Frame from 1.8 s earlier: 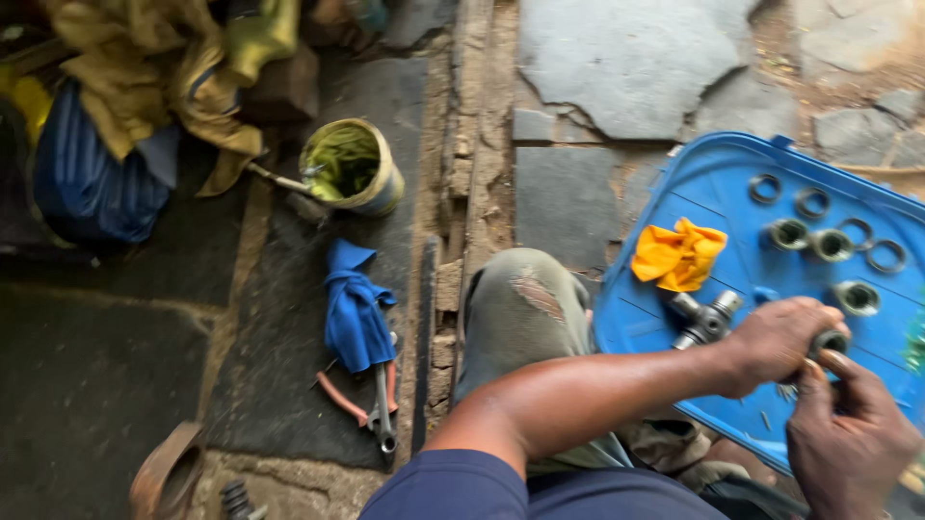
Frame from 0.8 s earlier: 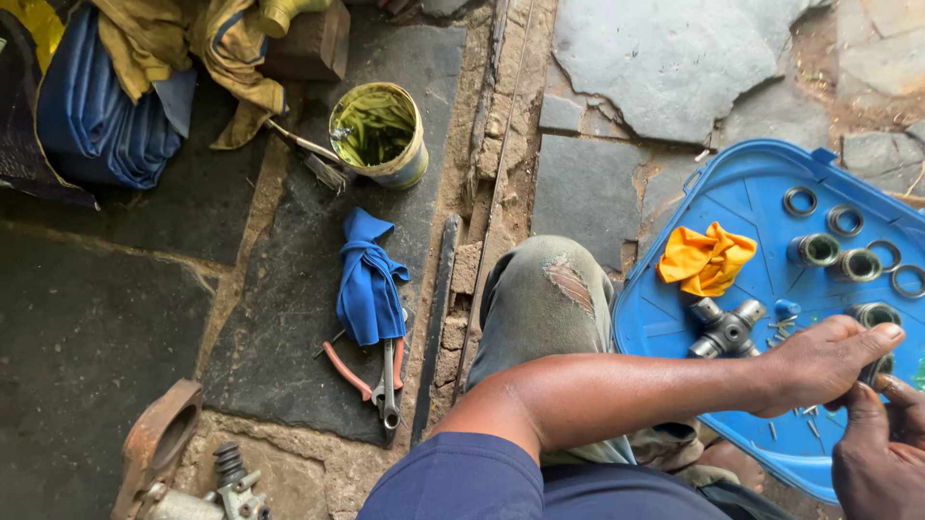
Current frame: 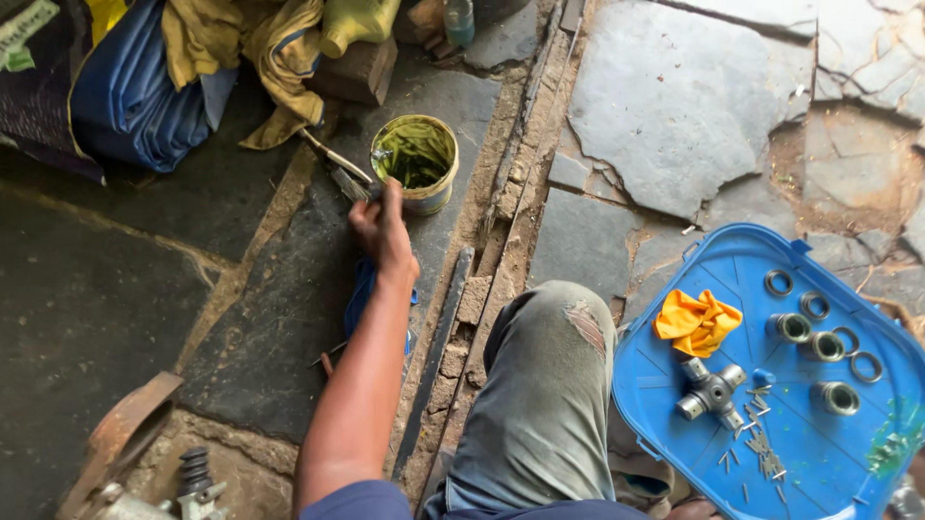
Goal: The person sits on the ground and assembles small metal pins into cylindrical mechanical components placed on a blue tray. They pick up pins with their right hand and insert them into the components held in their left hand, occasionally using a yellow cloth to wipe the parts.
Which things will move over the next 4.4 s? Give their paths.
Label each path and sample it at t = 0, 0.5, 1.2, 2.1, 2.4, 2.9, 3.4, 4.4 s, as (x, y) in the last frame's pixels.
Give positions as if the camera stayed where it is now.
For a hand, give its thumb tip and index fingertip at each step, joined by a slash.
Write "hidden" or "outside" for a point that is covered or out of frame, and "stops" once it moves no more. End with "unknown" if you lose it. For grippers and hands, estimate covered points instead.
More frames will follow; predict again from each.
yellowish tub of green grease: (416, 163) (506, 191) (467, 146) (514, 164) stops
cylindrical steel bearing cup: hidden hidden outside (807, 398) (802, 399) (776, 401) (764, 347) (764, 430)
left hand: (401, 184)/(367, 198) (490, 212)/(478, 216) (437, 178)/(442, 171) (860, 351)/(860, 402) (861, 353)/(870, 405) (861, 367)/(862, 412) (825, 306)/(836, 351) (815, 396)/(782, 416)
right hand: (645, 425)/(636, 429) (679, 424)/(672, 424) outside (849, 465)/(867, 442) (903, 465)/outside (888, 458)/outside (907, 457)/outside (788, 432)/(869, 415)

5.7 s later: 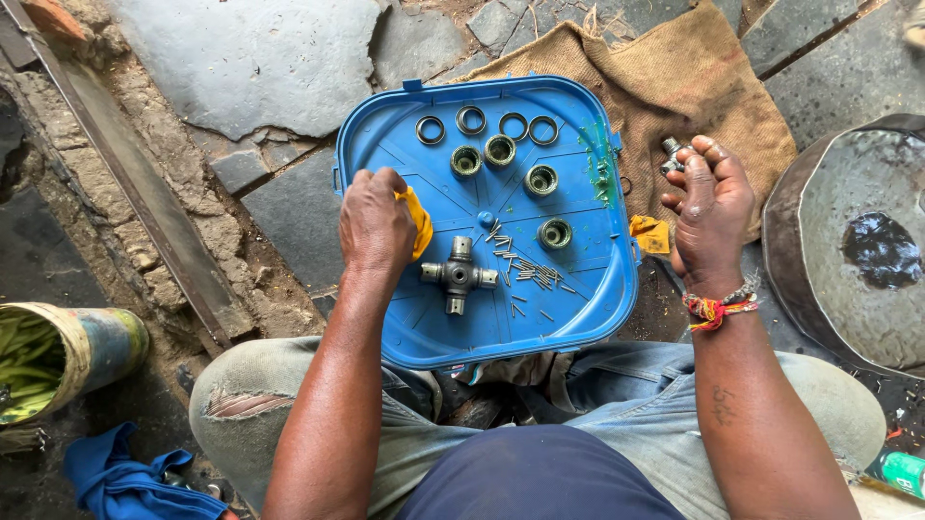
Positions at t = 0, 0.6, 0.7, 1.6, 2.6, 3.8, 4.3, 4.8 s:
thin dark metal seal ring: hidden hidden hidden (605, 147) (578, 132) (553, 162) stops
left hand: (398, 200)/(399, 190) (417, 187)/(407, 169) (421, 186)/(409, 168) (434, 177)/(420, 163) (442, 179)/(428, 163) (430, 185)/(416, 168) stops
right hand: (691, 159)/(694, 144) (673, 160)/(679, 145) (670, 161)/(675, 146) (740, 147)/(693, 146) (583, 135)/(604, 99) (633, 195)/(606, 164) (625, 212)/(598, 182) (624, 241)/(603, 212)

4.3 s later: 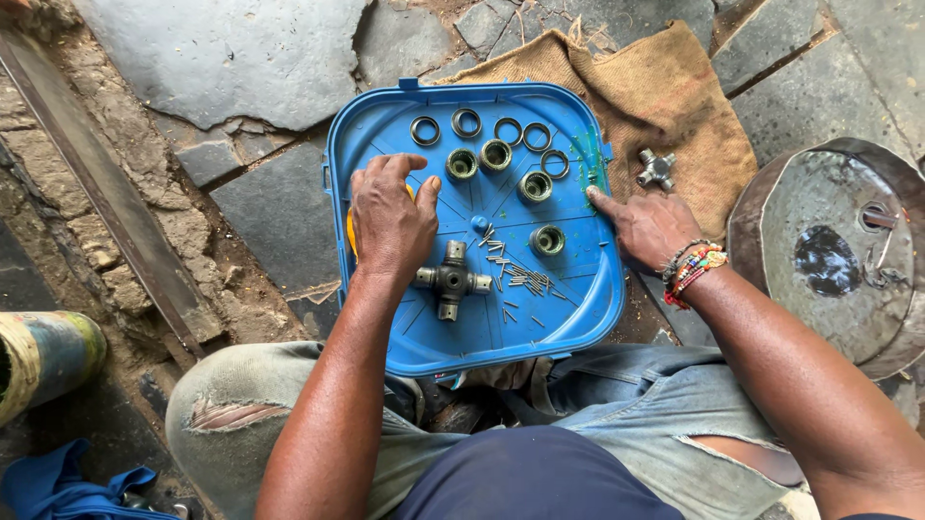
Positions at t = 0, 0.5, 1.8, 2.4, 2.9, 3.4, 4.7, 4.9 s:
cylindrical steel bearing cup: (546, 241) (546, 241) (546, 241) (535, 247) (535, 250) (478, 239) (484, 286) (490, 283)
left hand: (434, 184)/(420, 165) (439, 188)/(424, 167) (462, 201)/(453, 176) (544, 279)/(532, 234) (565, 276)/(546, 244) (466, 237)/(477, 233) (476, 236)/(499, 278) (485, 242)/(497, 268)
right hand: (619, 220)/(593, 189) (621, 249)/(600, 220) (576, 268)/(563, 239) (584, 253)/(575, 224) (597, 250)/(585, 220) (612, 283)/(590, 241) (524, 336)/(500, 301) (501, 352)/(493, 299)

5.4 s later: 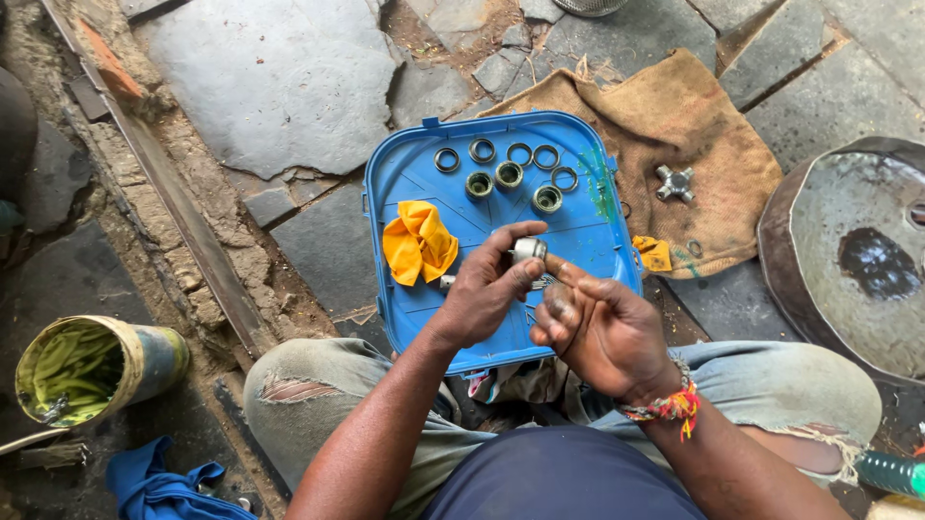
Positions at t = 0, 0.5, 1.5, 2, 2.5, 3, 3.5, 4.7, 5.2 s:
cylindrical steel bearing cup: (529, 253) (511, 269) (432, 200) (445, 198) (474, 200) (490, 217) (472, 215) (422, 208) (432, 214)
large steel universal joint cross: (474, 280) (474, 280) (474, 280) (474, 280) (474, 280) (474, 280) (474, 280) (473, 283) (515, 274)
thin dark metal seal ring: (564, 179) (564, 179) (567, 170) (563, 155) (482, 196) (501, 217) hidden (432, 210) (443, 214)
left hand: (538, 262)/(543, 230) (494, 225)/(520, 263) (396, 172)/(430, 190) (410, 170)/(444, 189) (463, 185)/(470, 191) (491, 204)/(501, 201) (493, 210)/(490, 203) (408, 168)/(426, 191) (422, 173)/(439, 198)
right hand: (588, 279)/(536, 263) (542, 306)/(524, 274) (565, 174)/(574, 135) (560, 156)/(563, 132) (483, 212)/(480, 164) (507, 226)/(495, 174) (504, 222)/(517, 167) (456, 307)/(482, 272) (513, 260)/(505, 258)

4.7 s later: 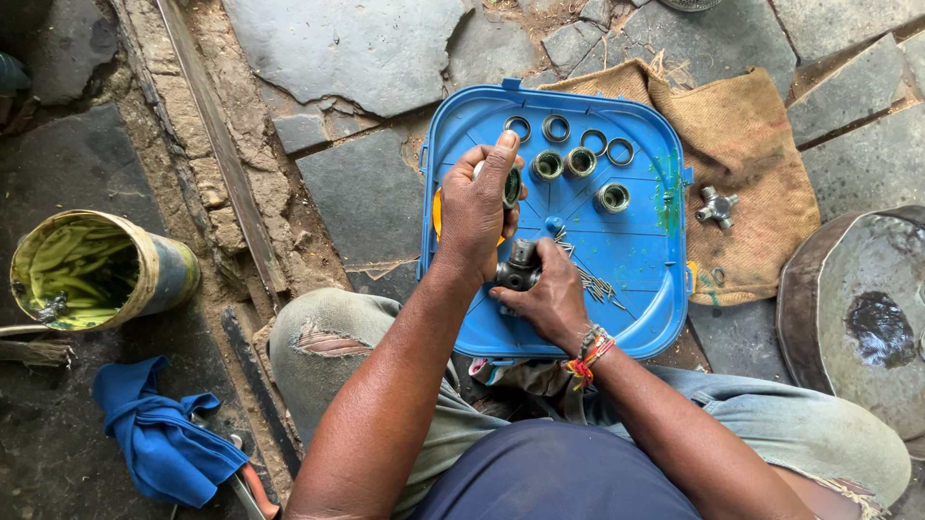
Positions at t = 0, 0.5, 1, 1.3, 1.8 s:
cylindrical steel bearing cup: (503, 183) (510, 191) (518, 215) (527, 236) hidden
large steel universal joint cross: (517, 272) (569, 274) (610, 250) (617, 251) (617, 248)
left hand: (510, 137)/(515, 166) (519, 146)/(523, 177) (551, 198)/(535, 213) (558, 231)/(519, 215) (551, 240)/(527, 231)
right hand: (493, 291)/(529, 263) (572, 259)/(559, 254) (614, 249)/(608, 242) (624, 244)/(621, 239) (631, 246)/(626, 237)

